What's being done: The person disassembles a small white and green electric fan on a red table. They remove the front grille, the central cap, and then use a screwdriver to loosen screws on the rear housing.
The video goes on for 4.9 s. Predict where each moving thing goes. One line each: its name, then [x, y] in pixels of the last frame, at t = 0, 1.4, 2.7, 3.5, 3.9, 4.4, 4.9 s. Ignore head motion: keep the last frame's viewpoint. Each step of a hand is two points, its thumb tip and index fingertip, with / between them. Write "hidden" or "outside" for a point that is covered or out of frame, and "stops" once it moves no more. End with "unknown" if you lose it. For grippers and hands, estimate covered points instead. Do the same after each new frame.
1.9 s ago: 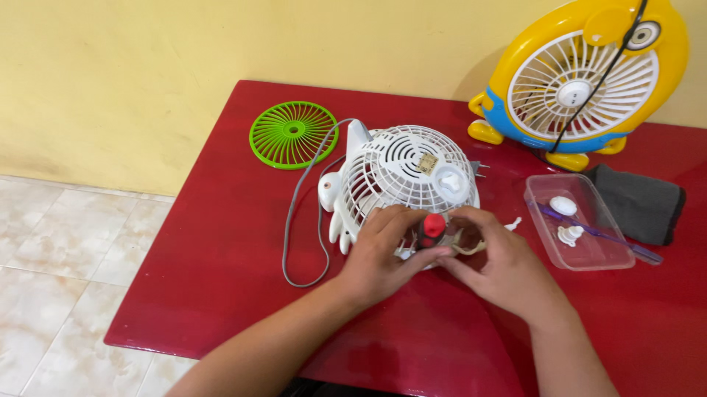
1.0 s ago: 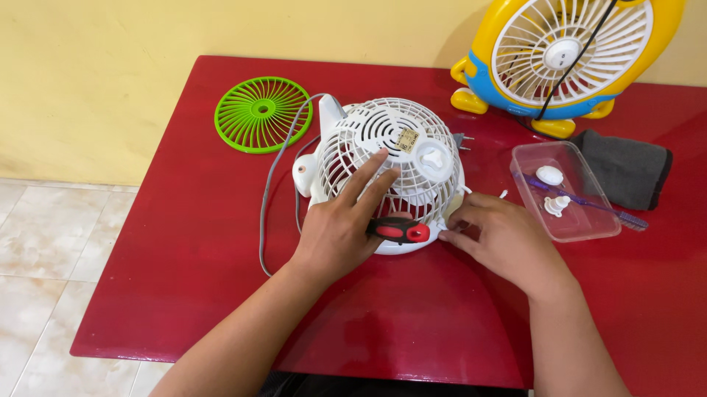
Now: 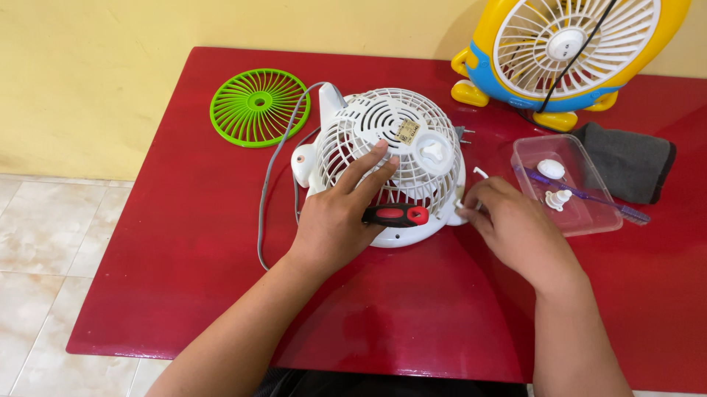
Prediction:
white electric fan body: [383, 163] [393, 160] [397, 163] [396, 171] stops
red and black screwdriver: [395, 215] [378, 215] [378, 206] [428, 217] [429, 221] [426, 211] [421, 221]
curved white plastic bracket: [466, 190] [556, 177] stops
left hand: [379, 225]/[395, 161] [409, 225]/[400, 211] [410, 222]/[403, 213] [436, 241]/[436, 208] [441, 241]/[432, 214] [432, 234]/[416, 210] [428, 244]/[425, 204]
right hand: [465, 215]/[473, 209] [451, 213]/[449, 201] [446, 222]/[447, 203] [428, 219]/[438, 198] [433, 241]/[433, 207] [438, 218]/[431, 189] [425, 245]/[418, 192]

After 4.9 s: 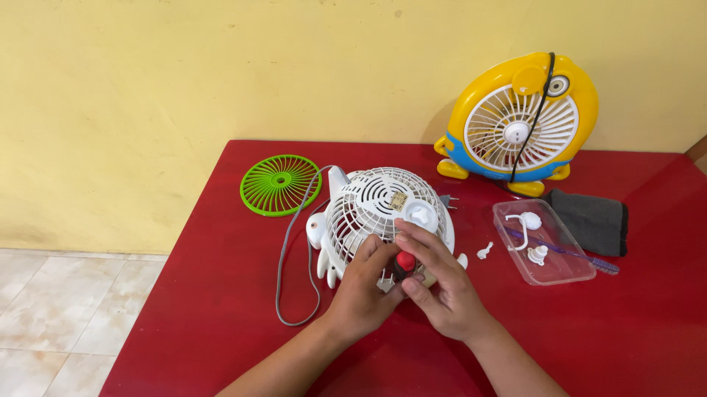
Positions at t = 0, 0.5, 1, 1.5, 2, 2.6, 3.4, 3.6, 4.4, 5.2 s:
white electric fan body: [382, 223] [379, 224] [398, 229] [396, 228] [391, 228] [395, 226] [392, 227] [391, 221] [390, 214] [392, 215]
red and black screwdriver: [403, 265] [391, 252] [364, 244] [359, 239] [361, 238] [363, 244] [357, 248] [351, 232] [352, 266] [358, 238]
left hand: [411, 286]/[406, 251] [410, 267]/[400, 245] [388, 252]/[378, 213] [366, 238]/[368, 222] [360, 247]/[362, 233] [389, 252]/[377, 237] [385, 250]/[364, 236] [377, 237]/[369, 232] [376, 283]/[370, 251] [363, 249]/[363, 231]
right hand: [405, 283]/[398, 240] [424, 249]/[426, 208] [422, 252]/[432, 227] [428, 245]/[431, 227] [427, 247]/[431, 227] [424, 251]/[421, 225] [451, 250]/[419, 223] [449, 247]/[419, 228] [436, 257]/[420, 240] [413, 276]/[412, 238]

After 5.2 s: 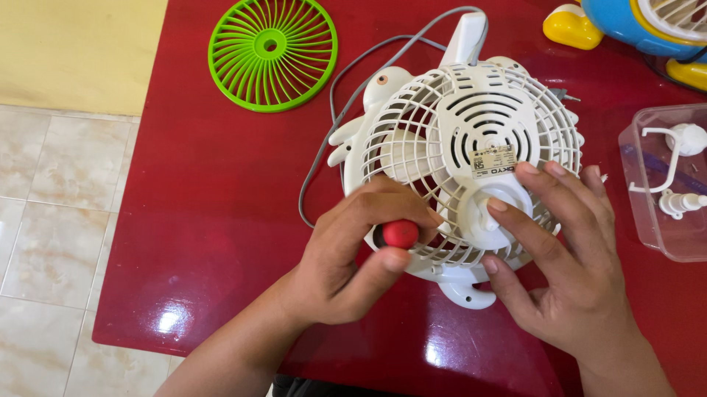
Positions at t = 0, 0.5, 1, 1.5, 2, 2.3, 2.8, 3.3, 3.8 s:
white electric fan body: [462, 168] [462, 167] [461, 164] [468, 154] [457, 150] [456, 144] [456, 148] stops
red and black screwdriver: [395, 235] [388, 226] [386, 273] [455, 298] [530, 250] [530, 251] [509, 268] [509, 270] [514, 266]
left hand: [405, 259]/[407, 220] [392, 250]/[419, 197] [437, 320]/[376, 245] [497, 340]/[463, 265] [452, 255]/[491, 226] [457, 254]/[492, 225] [463, 256]/[497, 223] [462, 252]/[493, 221] [457, 251]/[490, 223]
right hand: [480, 258]/[492, 208] [482, 254]/[493, 200] [482, 248]/[505, 205] [452, 286]/[465, 250] [498, 276]/[511, 253] [498, 279]/[506, 257] [478, 287]/[494, 265] [486, 298]/[488, 268] [482, 291]/[516, 276]

